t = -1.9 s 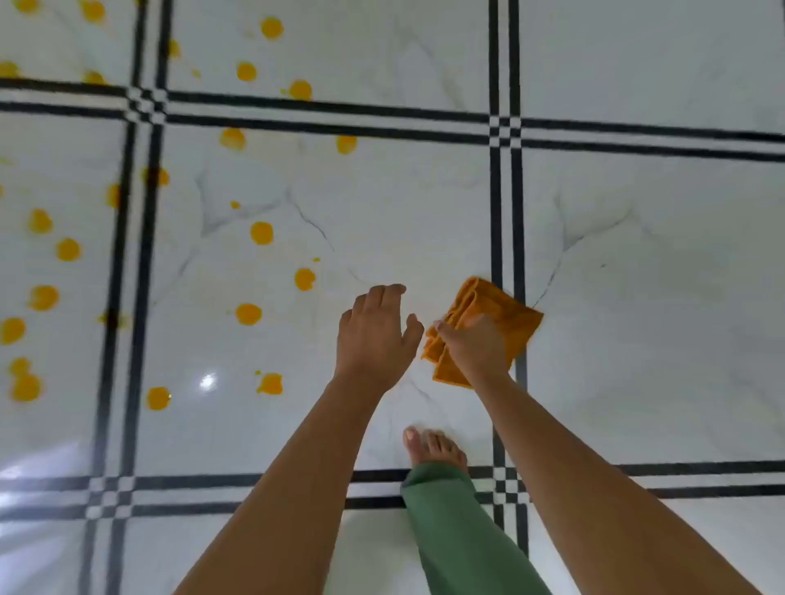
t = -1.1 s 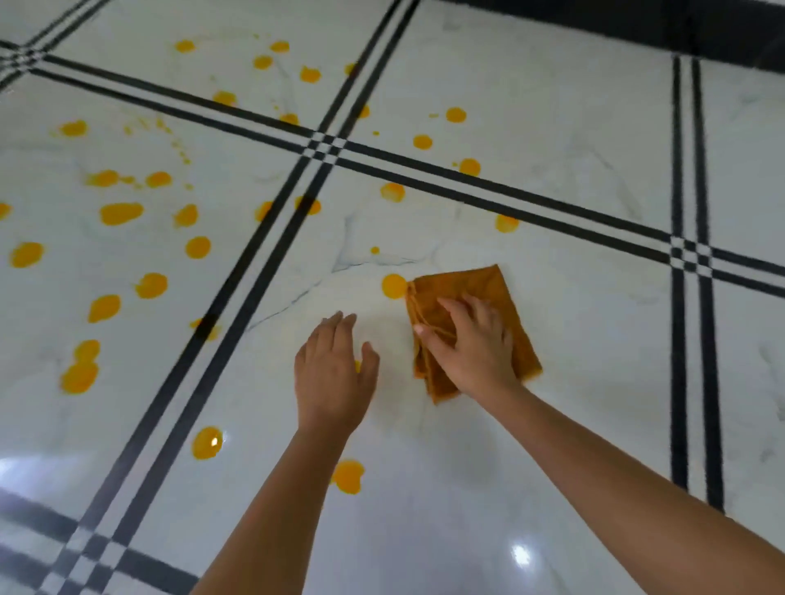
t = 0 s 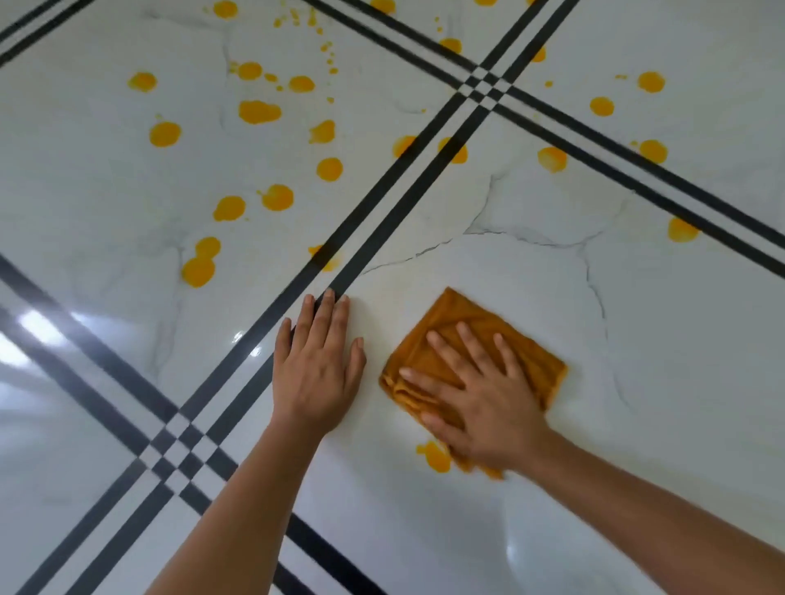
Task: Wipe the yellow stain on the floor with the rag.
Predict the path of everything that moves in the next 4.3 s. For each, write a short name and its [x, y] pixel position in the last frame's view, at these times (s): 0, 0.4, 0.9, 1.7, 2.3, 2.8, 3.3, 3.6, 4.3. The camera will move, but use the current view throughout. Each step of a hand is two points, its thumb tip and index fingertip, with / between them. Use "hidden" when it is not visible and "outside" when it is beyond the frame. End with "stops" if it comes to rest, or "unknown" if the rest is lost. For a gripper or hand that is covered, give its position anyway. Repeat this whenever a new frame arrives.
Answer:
orange rag: [472, 378] [410, 318] [328, 291] [439, 429] [534, 268] [553, 252] [527, 176] [558, 132] [611, 75]
left hand: [359, 338]/[340, 290] [255, 383]/[228, 336] [227, 357]/[210, 313] [321, 406]/[301, 346] [423, 337]/[396, 289] [570, 245]/[522, 220] [578, 166]/[544, 124] [614, 126]/[594, 83] [662, 84]/[662, 47]
right hand: [421, 413]/[403, 367] [362, 342]/[347, 297] [280, 322]/[268, 281] [420, 485]/[380, 449] [475, 265]/[482, 222] [615, 228]/[605, 200] [636, 163]/[632, 145] [677, 132]/[682, 115] [715, 117]/[723, 97]

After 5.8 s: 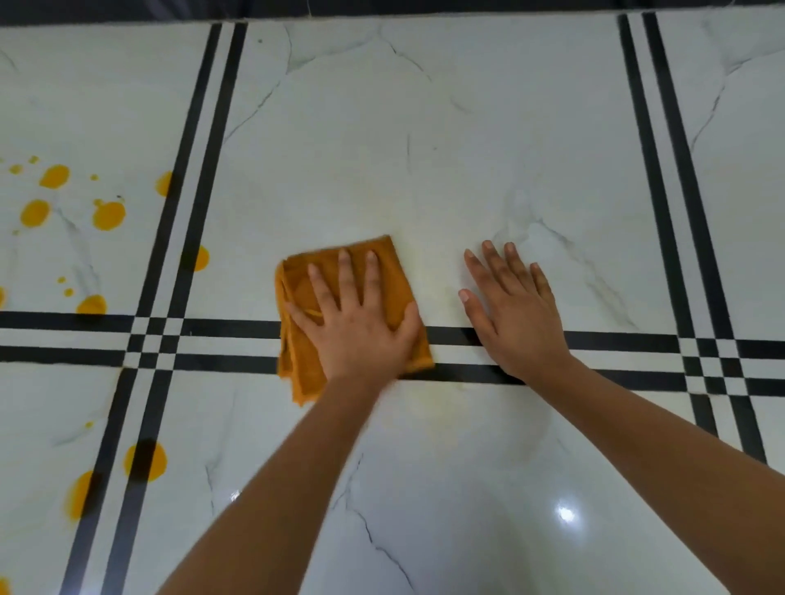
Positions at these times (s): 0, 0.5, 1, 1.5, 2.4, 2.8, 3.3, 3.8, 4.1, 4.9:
orange rag: [350, 317] [396, 348] [379, 363] [275, 335] [113, 333] [108, 264] [119, 260] [147, 184] [150, 189] [201, 225]
left hand: [415, 302]/[370, 249] [460, 365]/[453, 296] [383, 356]/[342, 301] [186, 402]/[139, 354] [31, 324]/[4, 293] [19, 328]/[12, 295] [32, 316]/[15, 280] [67, 267]/[36, 240] [70, 277]/[37, 248] [112, 312]/[81, 279]
right hand: [468, 293]/[473, 243] [493, 309]/[494, 259] [402, 327]/[439, 302] [184, 309]/[220, 281] [71, 361]/[73, 303] [61, 289]/[61, 244] [84, 307]/[60, 256] [97, 212]/[96, 175] [107, 222]/[102, 190] [177, 265]/[160, 231]

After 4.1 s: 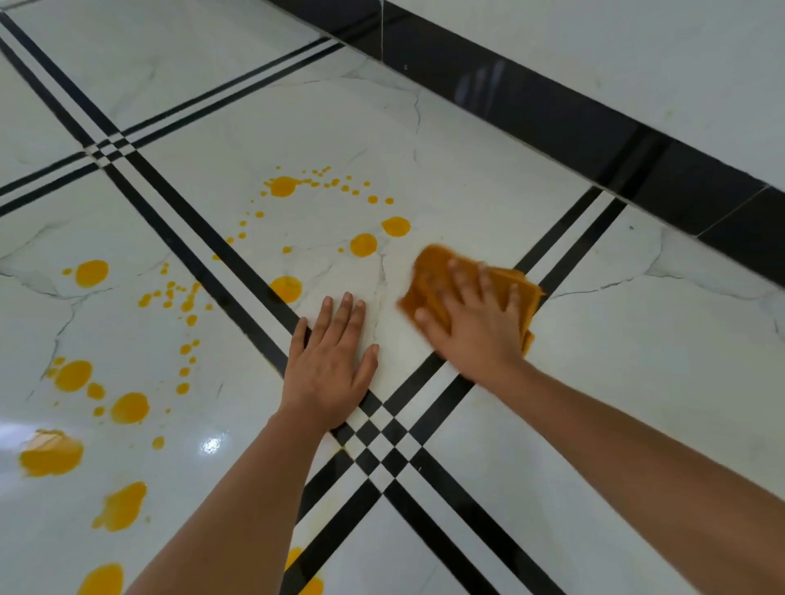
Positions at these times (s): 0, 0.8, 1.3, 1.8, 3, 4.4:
orange rag: [471, 302] [505, 381] [557, 383] [525, 383] [329, 511] outside
left hand: [374, 345]/[358, 290] [384, 408]/[372, 344] [425, 406]/[408, 345] [392, 441]/[375, 378] [378, 512]/[345, 434] outside/[102, 559]
right hand: [421, 307]/[428, 269] [460, 404]/[454, 345] [502, 384]/[520, 333] [476, 388]/[485, 340] [391, 471]/[397, 413] [155, 565]/[195, 472]

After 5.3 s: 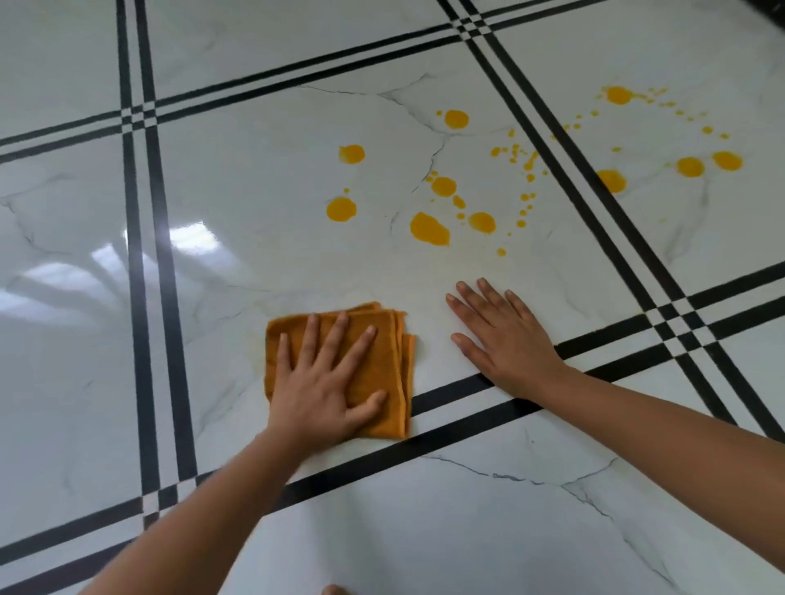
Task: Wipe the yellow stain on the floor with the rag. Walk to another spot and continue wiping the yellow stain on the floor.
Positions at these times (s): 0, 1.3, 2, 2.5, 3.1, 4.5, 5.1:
orange rag: [340, 371] [343, 343] [486, 374] [680, 465] [743, 399] outside hidden
left hand: [383, 387]/[365, 320] [389, 348]/[354, 293] [542, 380]/[494, 319] [749, 515]/[724, 422] outside outside unknown
right hand: [454, 327]/[452, 298] [490, 350]/[485, 302] [664, 407]/[658, 358] outside outside outside unknown

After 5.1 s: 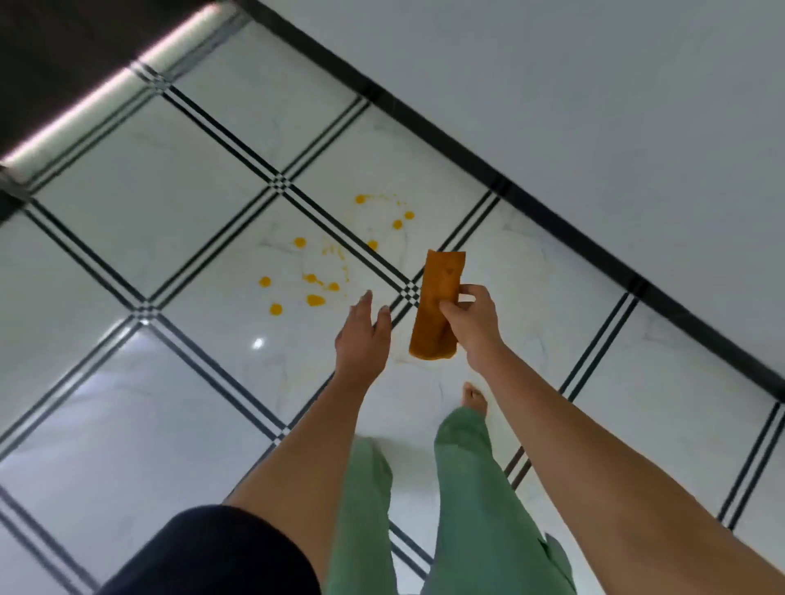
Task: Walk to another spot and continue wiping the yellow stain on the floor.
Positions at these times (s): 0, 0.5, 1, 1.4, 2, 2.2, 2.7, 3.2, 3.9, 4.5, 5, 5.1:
orange rag: [437, 305] [200, 209] [16, 27] outside outside [242, 71] [356, 177] [389, 202] [380, 200] [405, 222] [358, 223] [364, 242]
left hand: [383, 306]/[368, 288] [106, 225]/[100, 208] outside outside outside outside/[251, 17] [355, 142]/[365, 145] [380, 173]/[396, 169] [387, 177]/[402, 173] [381, 184]/[399, 186] [365, 202]/[381, 205] [360, 206]/[375, 208]
right hand: [441, 300]/[452, 291] [181, 166]/[190, 179] outside outside outside [254, 59]/[266, 74] [363, 166]/[365, 173] [387, 184]/[404, 192] [368, 188]/[388, 189] [401, 207]/[418, 212] [350, 213]/[366, 216] [362, 228]/[378, 235]

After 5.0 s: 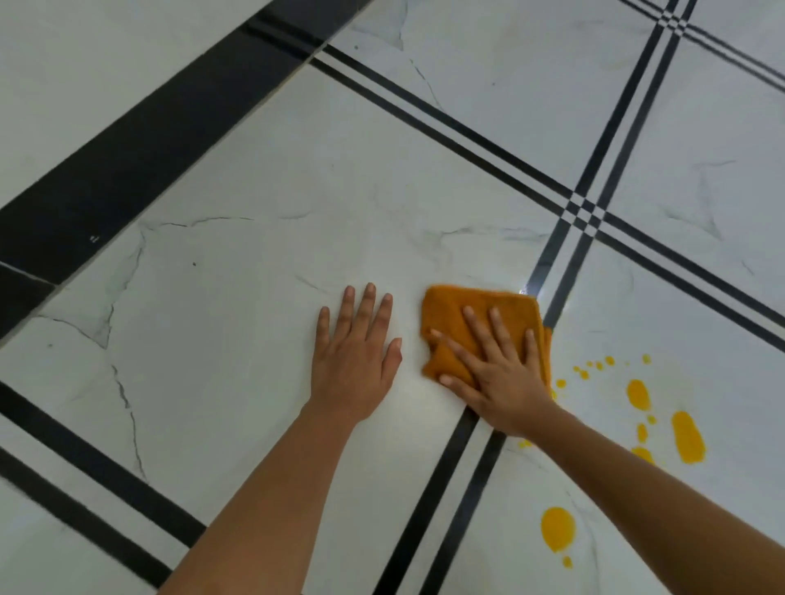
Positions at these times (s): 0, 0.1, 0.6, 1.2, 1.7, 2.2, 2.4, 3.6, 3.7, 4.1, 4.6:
orange rag: [486, 343] [524, 321] [538, 333] [545, 348] [568, 374] [645, 418] [679, 435] [684, 525] [671, 515] [575, 519] [515, 434]
left hand: [395, 339]/[382, 298] [405, 354]/[391, 316] [463, 350]/[445, 300] [611, 375]/[597, 313] [633, 405]/[610, 341] [691, 461]/[693, 414] [735, 481]/[725, 429] [730, 594]/[729, 511] [732, 583]/[700, 488] [630, 578]/[604, 480] [580, 465]/[535, 384]
right hand: [448, 377]/[447, 327] [472, 338]/[484, 291] [485, 354]/[493, 303] [653, 405]/[647, 362] [695, 389]/[695, 359] [771, 461]/[768, 430] outside outside outside [731, 555]/[714, 495] [636, 502]/[636, 448]

